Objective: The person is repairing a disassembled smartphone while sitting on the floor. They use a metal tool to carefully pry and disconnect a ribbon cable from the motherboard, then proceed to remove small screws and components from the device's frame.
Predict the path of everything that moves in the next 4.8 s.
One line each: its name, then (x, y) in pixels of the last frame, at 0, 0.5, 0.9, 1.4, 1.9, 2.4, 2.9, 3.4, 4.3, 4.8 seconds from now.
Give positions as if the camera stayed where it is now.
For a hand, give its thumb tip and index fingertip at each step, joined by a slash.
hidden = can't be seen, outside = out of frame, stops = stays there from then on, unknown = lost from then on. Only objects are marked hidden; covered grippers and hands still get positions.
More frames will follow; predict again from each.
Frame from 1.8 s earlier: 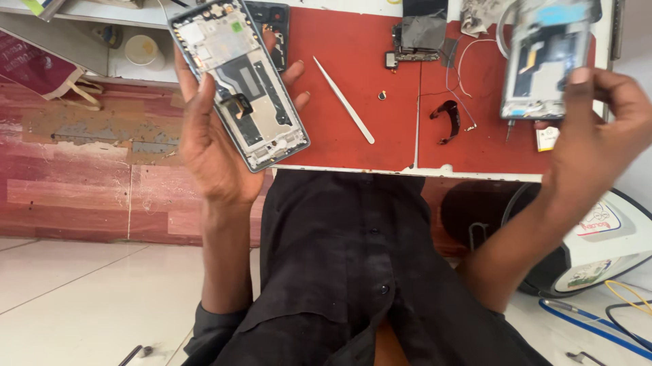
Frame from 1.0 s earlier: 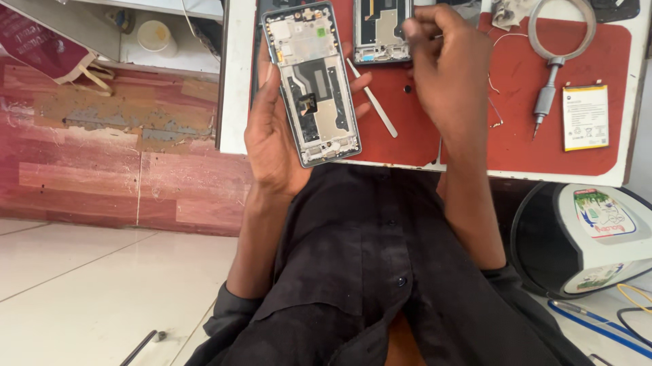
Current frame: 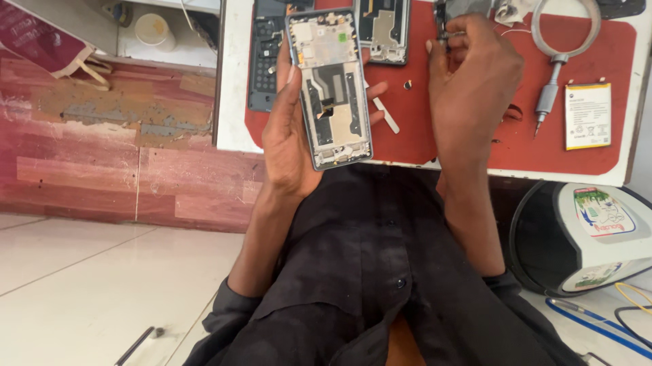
phone frame with green sticker: (329, 88) (329, 90) (330, 94) (335, 90) (342, 84) (347, 85) (351, 86) (336, 82) (330, 83) (328, 87)
motherboard with black foil: (461, 10) (441, 32) stops
small square speaker module: (442, 43) (429, 53) (422, 63) (365, 153) (349, 156) (341, 155) (340, 158) (338, 155) (351, 168) (351, 170)
left hand: (286, 72)/(294, 23) (268, 74)/(300, 27) (273, 76)/(300, 28) (277, 74)/(306, 28) (292, 70)/(328, 36) (297, 74)/(306, 24) (306, 70)/(312, 21) (292, 68)/(284, 17) (270, 133)/(269, 48) (270, 129)/(266, 46)
right hand: (434, 44)/(450, 32) (430, 63)/(440, 55) (422, 77)/(434, 67) (374, 166)/(381, 141) (353, 173)/(361, 147) (344, 170)/(349, 144) (344, 162)/(347, 146) (356, 155)/(366, 127) (348, 165)/(368, 127) (367, 156)/(371, 133)

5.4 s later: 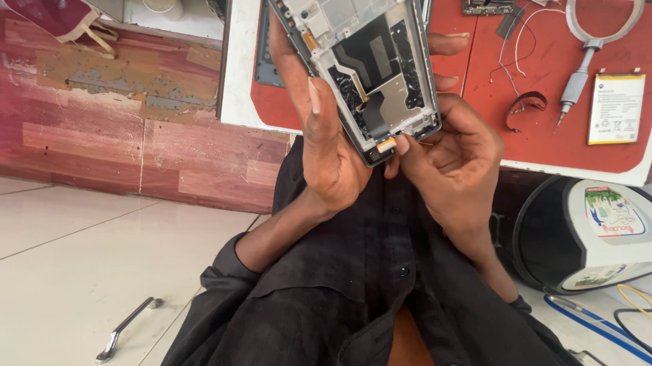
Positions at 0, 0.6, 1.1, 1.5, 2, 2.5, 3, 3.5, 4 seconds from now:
phone frame with green sticker: (367, 56) (342, 50) (185, 17) (171, 29) (192, 37) (203, 34) (221, 37) (242, 37) (295, 49)
small square speaker module: (375, 156) (357, 134) (215, 99) (200, 108) (212, 108) (223, 110) (234, 110) (250, 113) (299, 128)
small circuit board: (303, 14) (303, 14) (303, 14) (303, 14) (303, 14) (306, 11) (308, 18) (337, 36) (394, 75)
left hand: (311, 96)/(367, 24) (275, 50)/outside (107, 22)/outside (99, 31)/outside (113, 27)/outside (132, 22)/outside (155, 23)/outside (183, 28)/outside (311, 66)/outside
right hand: (399, 136)/(405, 109) (389, 133)/(392, 99) (534, 77)/(550, 66) (330, 79)/(342, 56) (312, 87)/(323, 69) (305, 20)/(326, 0) (302, 24)/(319, 5) (347, 34)/(350, 22) (415, 71)/(418, 64)

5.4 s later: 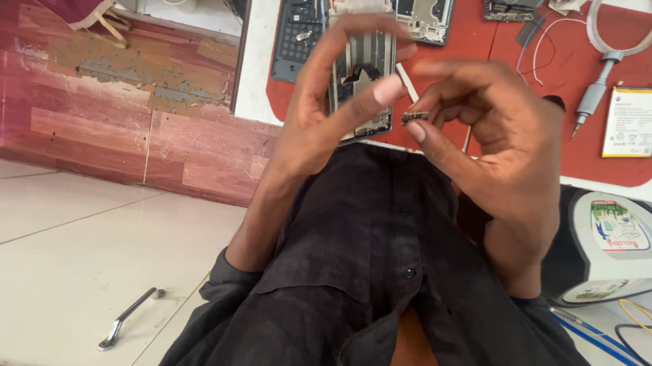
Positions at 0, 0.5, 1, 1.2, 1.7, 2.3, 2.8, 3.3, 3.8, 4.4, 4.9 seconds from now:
phone frame with green sticker: (360, 56) (352, 40) (308, 53) (311, 71) (334, 81) (334, 109) (183, 58) (147, 43) (197, 42) (215, 45) (277, 55)
small circuit board: (415, 117) (433, 94) (446, 77) (441, 86) (429, 88) (414, 80) hidden hidden hidden hidden (324, 28)
tiny black rubber cap: hidden hidden (446, 67) (448, 82) (437, 85) (423, 76) (376, 78) (331, 89) (346, 89) (354, 93) hidden
left hand: (393, 97)/(388, 38) (421, 102)/(414, 89) (398, 109)/(423, 77) (399, 120)/(419, 95) (400, 121)/(414, 106) (400, 114)/(410, 81) (283, 44)/(276, 35) (199, 19)/(196, 23) (247, 22)/(250, 31) (254, 22)/(256, 29) (308, 46)/(308, 33)
right hand: (413, 124)/(427, 68) (435, 102)/(477, 67) (455, 86)/(465, 81) (458, 91)/(468, 84) (445, 91)/(453, 84) (434, 86)/(433, 78) (384, 78)/(382, 77) (339, 88)/(340, 85) (354, 86)/(353, 77) (364, 88)/(359, 80) (389, 72)/(392, 49)

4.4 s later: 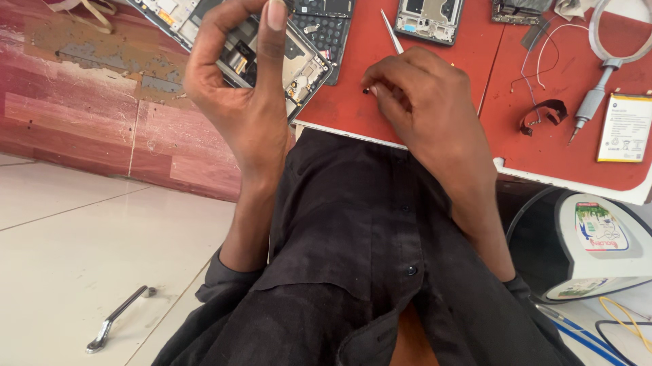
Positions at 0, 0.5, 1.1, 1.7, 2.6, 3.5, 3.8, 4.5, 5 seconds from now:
phone frame with green sticker: (234, 36) (297, 49) (364, 56) (400, 71) (397, 70) (393, 59) (390, 57) (381, 56) (392, 54)
small square speaker module: hidden hidden (356, 145) (366, 154) (366, 152) (376, 147) (380, 149) (384, 157) (385, 152)
small circuit board: hidden (352, 23) (430, 82) (387, 154) (384, 153) (398, 144) stops
left hand: (276, 13)/(276, 21) (330, 40)/(329, 28) (393, 61)/outside (409, 77)/outside (398, 73)/outside (402, 56)/outside (402, 56)/outside (390, 70)/outside (398, 61)/outside
right hand: (377, 86)/(371, 78) (407, 70)/(410, 48) (436, 74)/(432, 60) (397, 159)/(400, 141) (395, 155)/(395, 134) (404, 145)/(407, 127) (407, 151)/(408, 129) (398, 146)/(430, 77) (412, 130)/(410, 127)

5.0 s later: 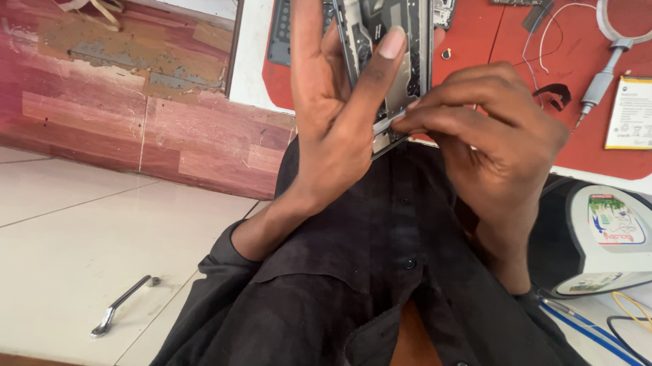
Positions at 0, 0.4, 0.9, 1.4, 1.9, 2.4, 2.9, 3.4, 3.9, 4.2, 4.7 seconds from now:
phone frame with green sticker: (385, 41) (383, 47) (372, 47) (262, 31) (335, 42) (348, 45) (371, 50) (371, 52) (369, 50) (376, 51) (368, 46)
small square speaker module: (380, 143) (377, 142) (367, 143) (273, 112) (330, 128) (339, 128) (358, 132) (359, 136) (361, 135) (370, 139) (367, 135)
small circuit board: (397, 133) (395, 135) (399, 141) (475, 81) stops
small round vibration motor: (446, 54) (446, 54) (446, 54) (446, 54) (444, 51) (438, 76) (430, 105) (390, 124) (390, 124) (397, 125) (396, 118)
left hand: (391, 47)/outside (388, 41)/outside (374, 35)/outside (249, 13)/outside (330, 29)/outside (343, 24)/outside (365, 30)/outside (367, 36)/outside (374, 35)/outside (379, 37)/outside (362, 39)/outside
right hand: (409, 120)/(406, 116) (405, 124)/(402, 116) (417, 134)/(426, 129) (470, 72)/(483, 58) (439, 64)/(461, 50) (463, 42)/(473, 39) (439, 107)/(441, 88) (391, 134)/(393, 107) (392, 128)/(398, 94) (400, 123)/(428, 38) (417, 115)/(432, 51)

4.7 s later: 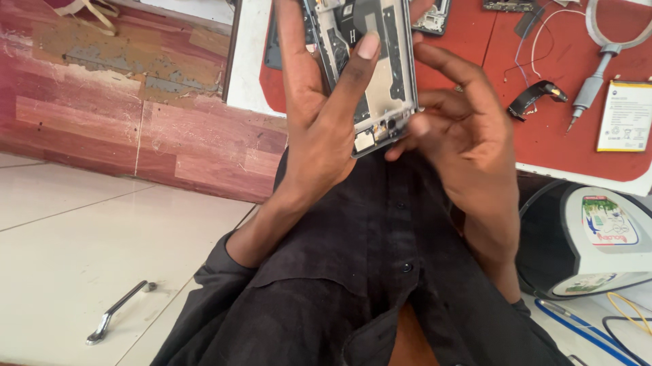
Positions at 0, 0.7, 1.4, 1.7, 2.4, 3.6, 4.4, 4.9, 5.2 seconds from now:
phone frame with green sticker: (364, 53) (540, 83) (317, 45) (486, 163) (498, 188) (455, 30) (394, 22) (339, 8) (370, 31)
small square speaker module: (364, 140) hidden hidden hidden hidden hidden (398, 132) (352, 103) (369, 117)
small circuit board: (466, 87) (466, 87) (466, 87) hidden hidden hidden hidden (478, 107) (468, 104)
left hand: (357, 46)/outside (454, 111)/(467, 78) (371, 63)/(232, 5) (440, 156)/(458, 135) (480, 175)/(528, 240) (450, 87)/(456, 29) (434, 20)/outside outside outside
right hand: (412, 121)/(427, 57) (438, 110)/(396, 75) (388, 109)/(385, 80) (383, 111)/(374, 70) (457, 76)/(390, 48) (469, 94)/(422, 69) (429, 113)/(433, 86) (479, 107)/(493, 86) (463, 110)/(475, 92)

